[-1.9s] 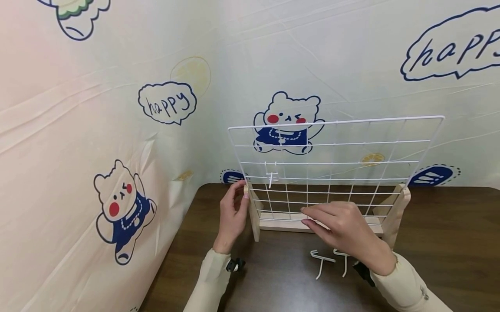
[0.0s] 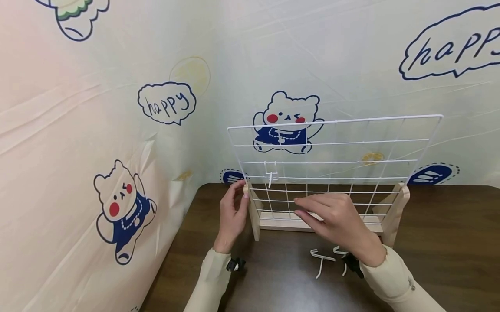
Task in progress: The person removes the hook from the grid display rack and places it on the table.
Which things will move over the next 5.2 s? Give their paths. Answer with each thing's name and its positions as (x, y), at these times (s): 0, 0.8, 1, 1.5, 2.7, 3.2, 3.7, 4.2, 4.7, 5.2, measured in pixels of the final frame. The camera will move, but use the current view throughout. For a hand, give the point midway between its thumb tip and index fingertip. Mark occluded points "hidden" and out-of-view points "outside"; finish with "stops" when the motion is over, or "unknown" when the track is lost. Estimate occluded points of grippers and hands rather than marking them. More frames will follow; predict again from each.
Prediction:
right hand: (288, 209) (286, 206) (285, 204) (281, 201) (274, 197) (275, 194) (271, 193) (267, 191) (263, 189) (262, 190)

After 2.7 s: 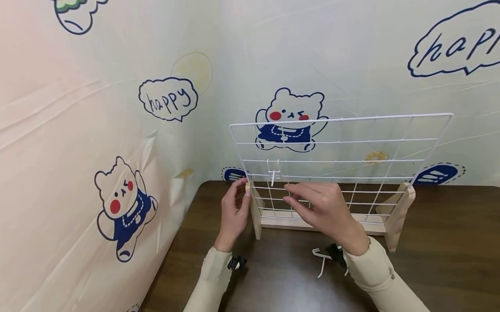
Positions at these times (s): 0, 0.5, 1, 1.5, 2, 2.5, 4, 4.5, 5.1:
right hand: (277, 196) (278, 194) (274, 193) (270, 190) (266, 189) (264, 189) (261, 188) (263, 185) (264, 184)

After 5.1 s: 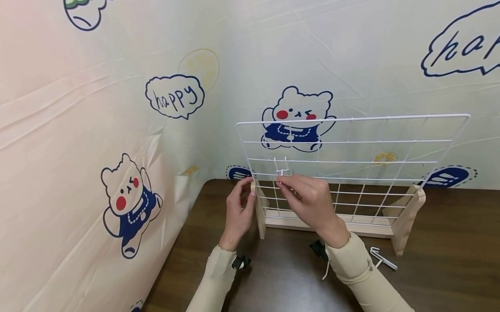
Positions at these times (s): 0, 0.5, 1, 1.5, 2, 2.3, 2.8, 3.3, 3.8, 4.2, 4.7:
white metal hook: (282, 170) (283, 168) (283, 168) (281, 171) (280, 174) (281, 175) (281, 181) (281, 184) (283, 184) (285, 187) (288, 189)
right hand: (270, 184) (272, 181) (272, 182) (271, 185) (269, 189) (271, 191) (272, 194) (272, 198) (273, 199) (275, 200) (277, 203)

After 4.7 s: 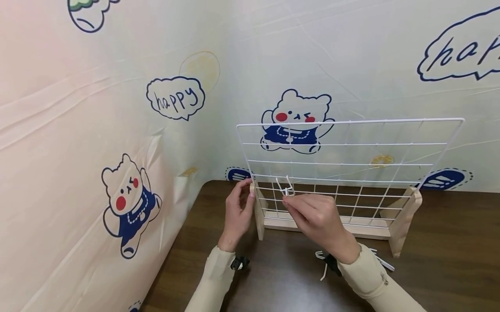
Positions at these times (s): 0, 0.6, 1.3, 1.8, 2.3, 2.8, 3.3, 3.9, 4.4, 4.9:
white metal hook: (287, 190) (288, 195) (287, 200) (287, 203) (289, 204) (290, 210) (289, 212) (290, 215) (289, 221) (288, 223)
right hand: (276, 204) (279, 208) (279, 214) (278, 216) (280, 218) (281, 223) (282, 225) (282, 229) (282, 234) (281, 236)

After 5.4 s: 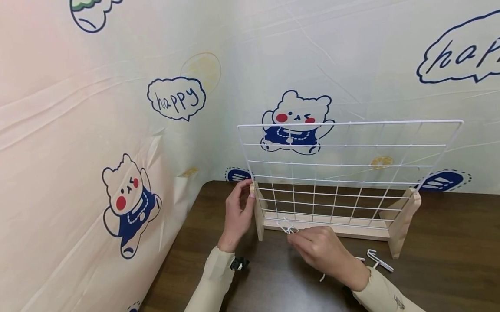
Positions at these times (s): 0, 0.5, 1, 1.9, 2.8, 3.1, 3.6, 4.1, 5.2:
white metal hook: (289, 229) (290, 234) (291, 238) (292, 244) (295, 250) (295, 252) (296, 253) stops
right hand: (283, 240) (285, 246) (286, 249) (288, 255) (294, 262) (294, 262) (294, 262) (294, 266) (293, 276)

